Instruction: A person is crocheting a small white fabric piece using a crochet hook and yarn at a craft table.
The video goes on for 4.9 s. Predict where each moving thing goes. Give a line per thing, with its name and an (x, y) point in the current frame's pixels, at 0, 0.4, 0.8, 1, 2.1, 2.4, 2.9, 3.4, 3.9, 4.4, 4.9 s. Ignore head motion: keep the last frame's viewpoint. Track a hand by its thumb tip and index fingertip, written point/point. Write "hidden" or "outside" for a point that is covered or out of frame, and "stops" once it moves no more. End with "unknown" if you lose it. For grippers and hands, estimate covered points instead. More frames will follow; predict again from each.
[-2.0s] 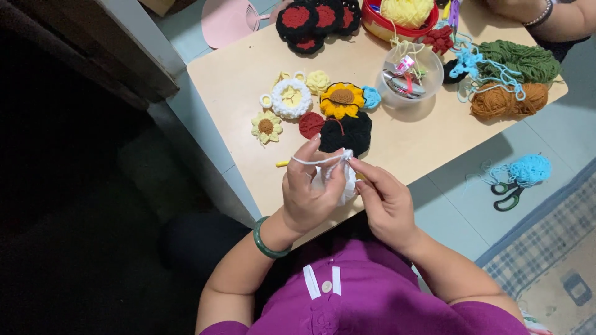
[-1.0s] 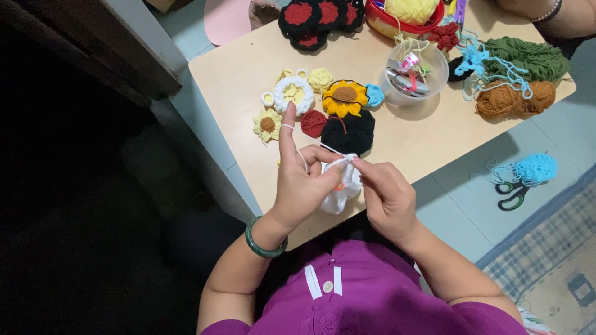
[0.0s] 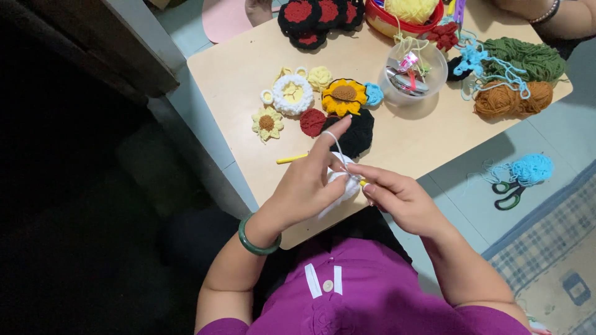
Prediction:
white crocheted piece with yarn: (343, 183) (336, 178) (343, 181) (341, 177) (341, 180) (338, 185) (334, 186) (335, 186) (341, 191) (340, 197) (333, 203)
yellow-handled crochet hook: (364, 184) (377, 172) (373, 171) (373, 172) (368, 171) (368, 171) (375, 175) (382, 181) (375, 181) (374, 172) (372, 179)
left hand: (343, 182)/(347, 120) (336, 184)/(315, 180) (340, 165)/(341, 158) (354, 181)/(344, 154) (359, 173)/(354, 133) (357, 176)/(352, 131) (350, 178)/(352, 135) (347, 185)/(360, 148) (359, 178)/(360, 140) (349, 174)/(348, 132) (347, 186)/(351, 142)
right hand: (367, 184)/(347, 165) (384, 176)/(367, 154) (380, 177)/(363, 153) (379, 178)/(363, 154) (372, 174)/(363, 154) (368, 176)/(365, 163) (378, 176)/(373, 167) (387, 180)/(379, 178) (382, 184)/(366, 169) (378, 175)/(364, 156) (396, 180)/(364, 174)

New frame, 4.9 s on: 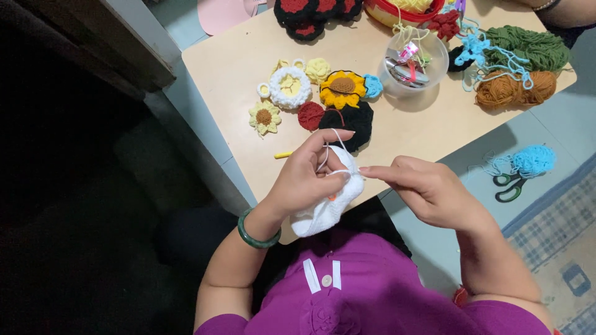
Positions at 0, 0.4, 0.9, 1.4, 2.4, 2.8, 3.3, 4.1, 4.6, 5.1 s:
white crocheted piece with yarn: (332, 197) (332, 197) (332, 195) (333, 192) (335, 195) (340, 189) (344, 176) (337, 186) (342, 181) (341, 179)
yellow-handled crochet hook: (371, 173) (371, 173) (373, 172) (372, 171) (391, 176) hidden hidden (364, 165) (375, 174) (365, 175)
left hand: (345, 181)/(350, 135) (344, 178)/(350, 133) (341, 174)/(343, 126) (341, 170)/(340, 120) (347, 175)/(344, 122) (342, 167)/(343, 126) (343, 161)/(318, 123) (343, 167)/(311, 101) (347, 171)/(337, 108) (355, 172)/(337, 111)
right hand: (395, 174)/(362, 168) (402, 181)/(363, 170) (378, 175)/(358, 160) (377, 174)/(357, 157) (399, 178)/(362, 168) (384, 180)/(355, 164) (367, 172)/(351, 148) (377, 171)/(359, 160) (378, 177)/(362, 156) (368, 180)/(359, 163)

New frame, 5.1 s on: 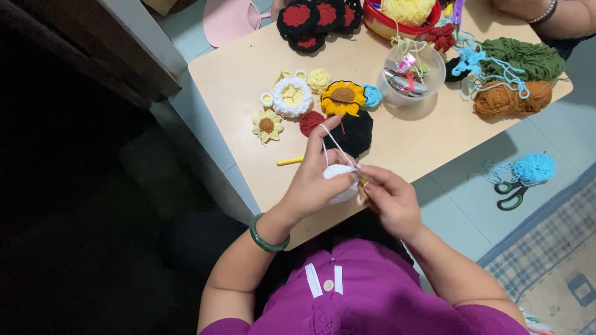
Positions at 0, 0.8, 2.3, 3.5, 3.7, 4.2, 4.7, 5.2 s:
white crocheted piece with yarn: (341, 184) (334, 186) (352, 198) (334, 194) (333, 194) (334, 201) stops
left hand: (355, 178)/(337, 118) (345, 188)/(349, 131) (352, 179)/(346, 121) (345, 173)/(327, 116) (346, 174)/(332, 113) (342, 171)/(329, 113) (337, 170)/(328, 114) (336, 170)/(326, 116)
right hand: (367, 185)/(358, 169) (386, 181)/(371, 177) (357, 184)/(368, 150) (361, 175)/(354, 157) (365, 177)/(357, 162) (366, 181)/(358, 166) (369, 178)/(358, 165) (367, 183)/(355, 169)

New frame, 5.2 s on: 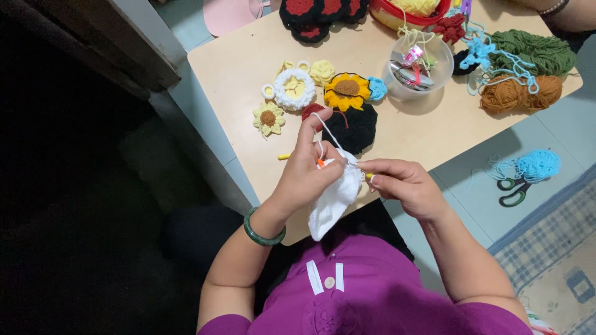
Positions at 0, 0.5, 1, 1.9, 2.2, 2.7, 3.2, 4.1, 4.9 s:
white crocheted piece with yarn: (335, 197) (337, 194) (345, 186) (351, 179) (353, 180) (349, 186) (345, 183) (342, 189) (338, 189)
yellow-handled crochet hook: (370, 176) (372, 175) hidden hidden hidden hidden (389, 171) (379, 170) (386, 179)
left hand: (340, 166)/(331, 110) (344, 167)/(333, 115) (345, 166)/(333, 111) (350, 157)/(327, 121) (354, 156)/(302, 119) (354, 163)/(297, 97) (350, 160)/(314, 93) (358, 172)/(328, 103) (351, 187)/(360, 129)
right hand: (371, 179)/(359, 164) (388, 179)/(362, 171) (389, 179)/(360, 162) (381, 174)/(363, 156) (373, 169)/(363, 147) (376, 169)/(364, 154) (394, 177)/(365, 157) (373, 174)/(377, 159) (392, 179)/(382, 179)

